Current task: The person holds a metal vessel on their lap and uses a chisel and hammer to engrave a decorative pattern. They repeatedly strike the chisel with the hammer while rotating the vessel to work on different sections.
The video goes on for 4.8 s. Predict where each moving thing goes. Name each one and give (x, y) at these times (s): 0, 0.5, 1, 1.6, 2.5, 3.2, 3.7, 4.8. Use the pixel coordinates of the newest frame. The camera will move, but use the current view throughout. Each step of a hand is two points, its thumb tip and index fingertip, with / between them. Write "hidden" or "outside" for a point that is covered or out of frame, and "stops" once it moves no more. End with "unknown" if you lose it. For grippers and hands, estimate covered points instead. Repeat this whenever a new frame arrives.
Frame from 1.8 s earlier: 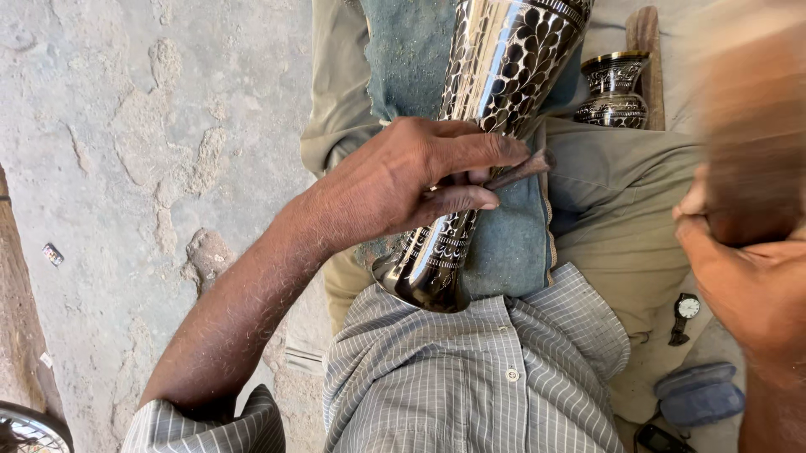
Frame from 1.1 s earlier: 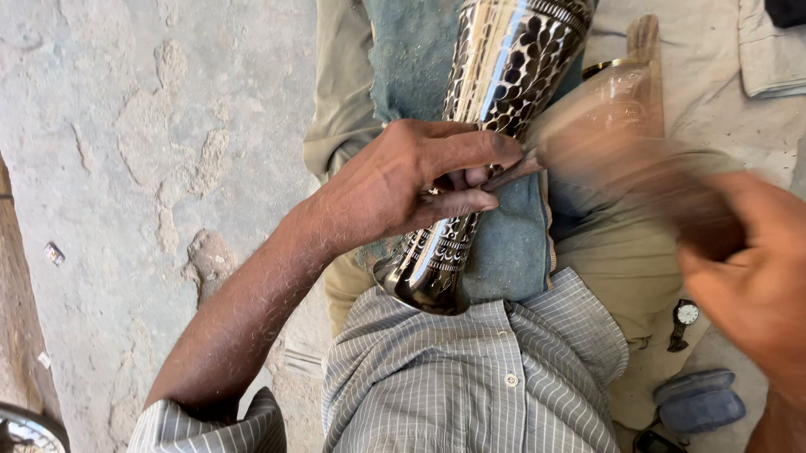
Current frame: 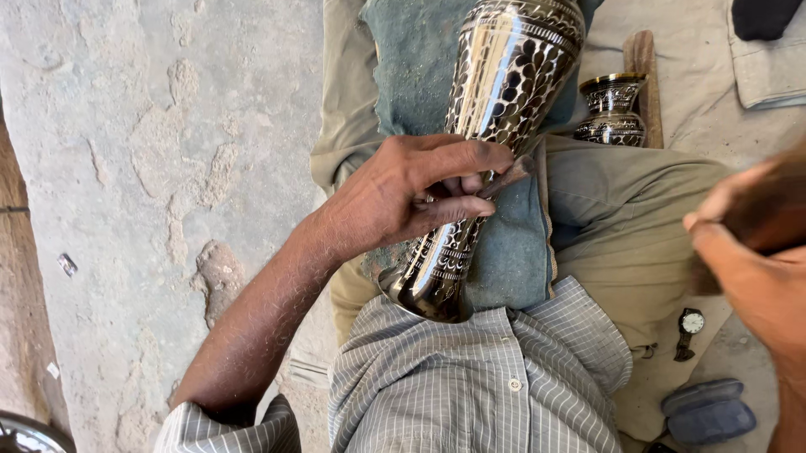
tall engraved black metal vase: (487, 131) (491, 131) (489, 135) (493, 137) (497, 131) (469, 143) stops
small metal chisel: (494, 185) (493, 182) (478, 188) (441, 187) (406, 226) (417, 213) (489, 225) (493, 221)
wooden mallet stick: (766, 208) (780, 189) (630, 150) (614, 149) (560, 226) (559, 235) (728, 280) (697, 157)
left hand: (490, 216)/(512, 160) (483, 215)/(500, 165) (470, 216)/(487, 163) (448, 214)/(446, 158) (433, 239)/(411, 217) (429, 240)/(423, 219) (490, 246)/(506, 203) (491, 247)/(506, 197)
right hand: (700, 221)/(715, 206) (693, 211)/(713, 188) (676, 221)/(685, 191) (663, 237)/(680, 212) (459, 294)/(462, 218) (555, 298)/(585, 233) (631, 312)/(664, 265) (641, 242)/(657, 234)

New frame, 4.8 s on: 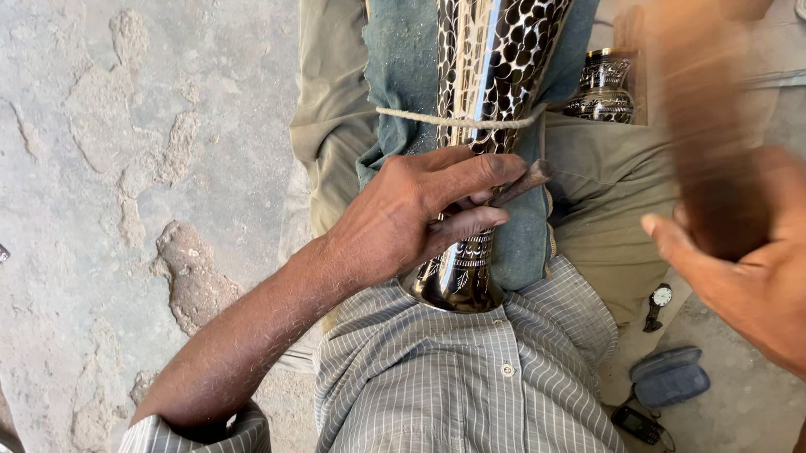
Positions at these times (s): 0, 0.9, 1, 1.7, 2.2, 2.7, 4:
wooden mallet stick: (705, 132) (786, 155) (648, 189) (666, 178) (762, 139) (794, 282) (736, 249)
left hand: (502, 224)/(518, 171) (501, 222)/(525, 170) (501, 223)/(525, 172) (502, 227)/(530, 175) (496, 232)/(520, 187) (500, 237)/(536, 189) (499, 238)/(536, 188)
right hand: (645, 219)/(660, 211) (678, 258)/(690, 227) (676, 258)/(687, 238) (679, 250)/(699, 231) (672, 252)/(701, 235) (689, 316)/(733, 287) (719, 325)/(752, 319)

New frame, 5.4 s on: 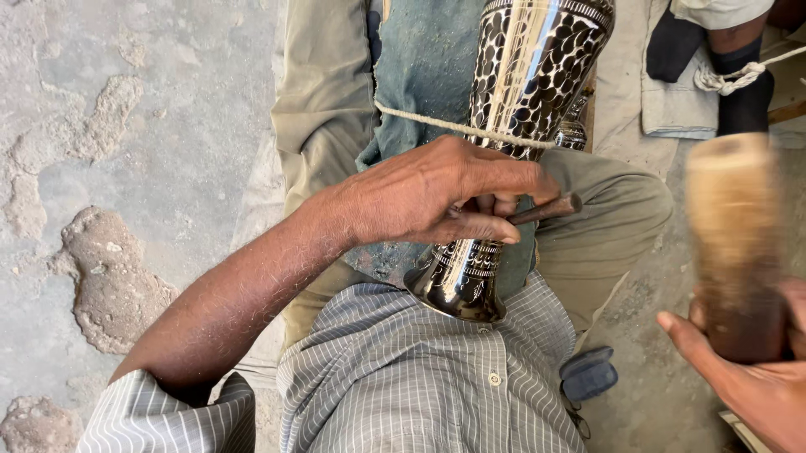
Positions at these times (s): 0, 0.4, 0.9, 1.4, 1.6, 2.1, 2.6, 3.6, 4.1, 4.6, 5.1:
tall engraved black metal vase: (516, 123) (518, 118) (505, 117) (487, 117) (482, 121) (485, 121) (502, 121) (438, 132) (428, 121) (413, 123) (415, 124)
small metal chisel: (529, 215) (531, 238) (534, 216) (531, 224) (533, 231) (510, 186) (463, 180) (277, 191) (529, 231) (517, 249) (521, 249)
wooden mallet stick: (735, 249) (775, 332) (730, 312) (625, 241) (699, 277) (670, 283) (718, 218) (565, 190) (609, 234) (549, 300) (586, 317)
left hand: (516, 245)/(549, 202) (516, 262)/(563, 225) (533, 240)/(560, 195) (529, 245)/(561, 202) (526, 252)/(565, 216) (499, 220)/(511, 187) (476, 206)/(468, 161) (302, 205)/(284, 183) (527, 250)/(542, 221) (514, 240)/(532, 235) (522, 234)/(535, 231)
right hand: (675, 324)/(694, 320) (669, 339)/(690, 331) (659, 329)/(686, 311) (641, 268)/(661, 253) (642, 279)/(661, 262) (595, 288)/(616, 277) (671, 168)/(684, 153) (526, 211)/(533, 191) (548, 283)/(571, 253) (517, 339)/(537, 323) (532, 329)/(541, 319)

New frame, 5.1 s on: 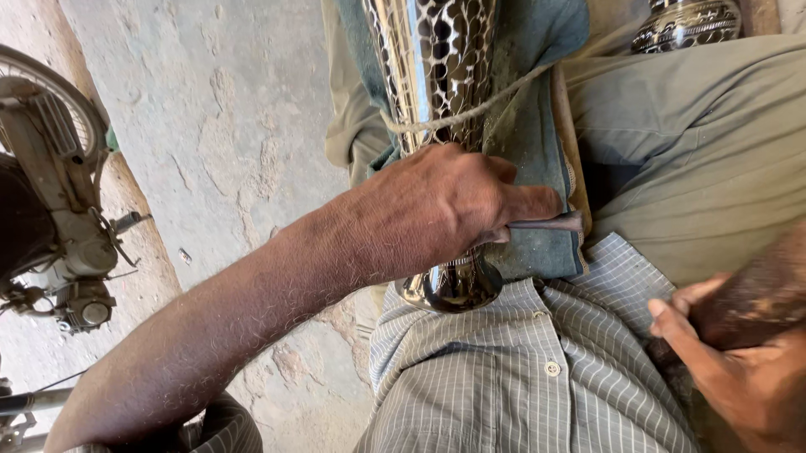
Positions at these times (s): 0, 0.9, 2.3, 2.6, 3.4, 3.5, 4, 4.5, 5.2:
small metal chisel: (526, 223) (515, 215) (523, 200) (518, 211) (514, 226) (513, 224) (510, 227) (378, 157) (464, 150)
wooden mallet stick: (756, 299) (654, 255) (774, 281) (687, 239) (770, 291) (759, 319) (772, 309) (714, 219) outside
left hand: (516, 206)/(554, 195) (514, 215)/(560, 187) (508, 208)/(551, 176) (517, 208)/(560, 187) (503, 214)/(542, 204) (501, 224)/(551, 204) (501, 224)/(547, 211) (392, 189)/(380, 169) (463, 184)/(473, 123)
right hand: (650, 315)/(667, 302) (658, 300)/(681, 290) (696, 275)/(711, 274) (643, 290)/(659, 278) (666, 300)/(694, 297) (692, 292)/(721, 293) (657, 291)/(676, 296) (672, 275)/(686, 229) (739, 229)/(759, 204)

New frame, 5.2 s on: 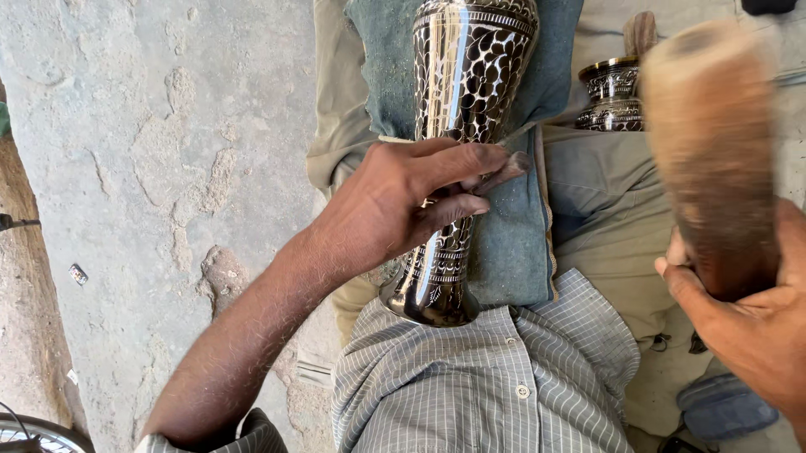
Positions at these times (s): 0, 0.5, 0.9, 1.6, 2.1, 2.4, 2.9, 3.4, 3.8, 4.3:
tall engraved black metal vase: (458, 136) (459, 127) (458, 129) (458, 122) (462, 121) (461, 121) (461, 120) (464, 124) (455, 117) (456, 128)
small metal chisel: (491, 181) (506, 184) (510, 187) (514, 195) (516, 203) (518, 206) (519, 208) (531, 198) (511, 162) (475, 163)
wooden mallet stick: (715, 164) (749, 166) (773, 204) (767, 247) (769, 241) (668, 247) (674, 248) (735, 302) (713, 284) (775, 253)
left hand: (487, 211)/(502, 160) (496, 216)/(543, 159) (496, 215)/(541, 159) (501, 217)/(555, 174) (496, 227)/(557, 186) (503, 230)/(568, 189) (500, 228)/(569, 188) (517, 196)/(565, 177) (506, 189)/(533, 145) (474, 199)/(480, 148)
right hand: (669, 270)/(682, 252) (682, 252)/(705, 224) (670, 240)/(687, 232) (672, 261)/(692, 245) (662, 272)/(682, 258) (665, 277)/(688, 262) (670, 275)/(682, 270) (681, 281)/(731, 280) (660, 272)/(683, 258) (699, 250)/(723, 238)

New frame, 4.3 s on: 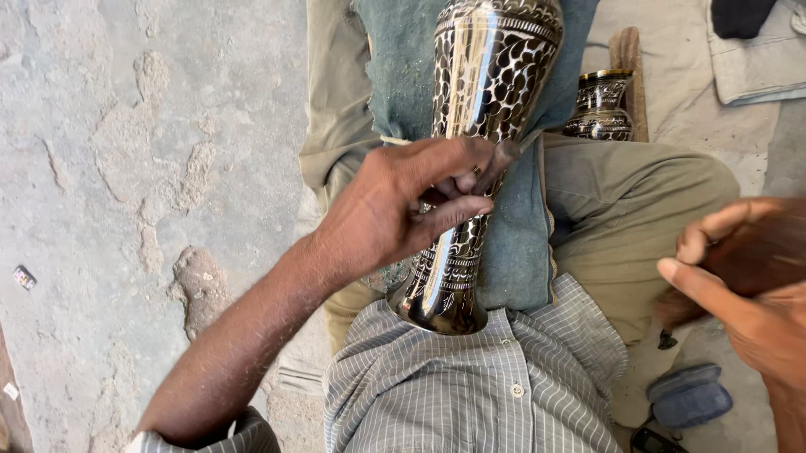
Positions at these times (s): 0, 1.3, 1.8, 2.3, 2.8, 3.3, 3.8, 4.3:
small metal chisel: (491, 174) (498, 189) (501, 194) (506, 196) (504, 199) (517, 193) (514, 202) (527, 193)
wooden mallet stick: (749, 264) (690, 181) (702, 192) outside outside (796, 272) (654, 229) (706, 283)
left hand: (489, 210)/(497, 159) (487, 224)/(519, 164) (493, 222)/(529, 169) (491, 225)/(531, 175) (494, 224)/(532, 176) (505, 222)/(546, 171) (501, 224)/(541, 178) (515, 224)/(558, 173)
right hand: (682, 260)/(704, 249) (704, 233)/(716, 204) (730, 244)/(745, 225) (723, 243)/(754, 224) (727, 252)/(751, 235) (735, 260)/(786, 249) (686, 264)/(711, 247) (648, 272)/(684, 262)

